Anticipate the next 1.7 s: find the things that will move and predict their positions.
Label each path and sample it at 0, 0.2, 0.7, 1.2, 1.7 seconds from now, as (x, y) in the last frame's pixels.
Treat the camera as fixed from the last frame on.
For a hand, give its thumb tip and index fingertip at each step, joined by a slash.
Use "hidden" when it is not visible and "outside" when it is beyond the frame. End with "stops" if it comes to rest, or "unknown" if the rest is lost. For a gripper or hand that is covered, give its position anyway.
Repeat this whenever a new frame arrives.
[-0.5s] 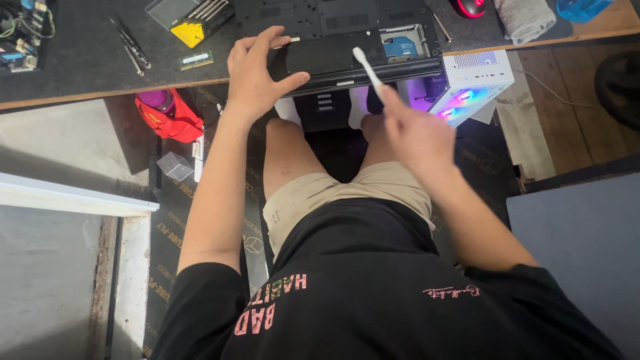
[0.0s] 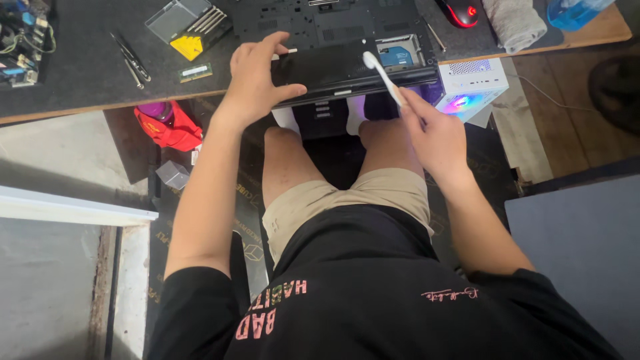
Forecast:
white toothbrush: (386, 81) (400, 77) (385, 54) (383, 66) (370, 86)
left hand: (304, 90)/(288, 40) (303, 86)/(286, 37) (309, 82)/(289, 44) (308, 81)/(297, 53) (309, 82)/(298, 55)
right hand: (407, 111)/(401, 91) (415, 111)/(414, 91) (403, 100)/(396, 77) (368, 112)/(380, 91) (377, 106)/(374, 86)

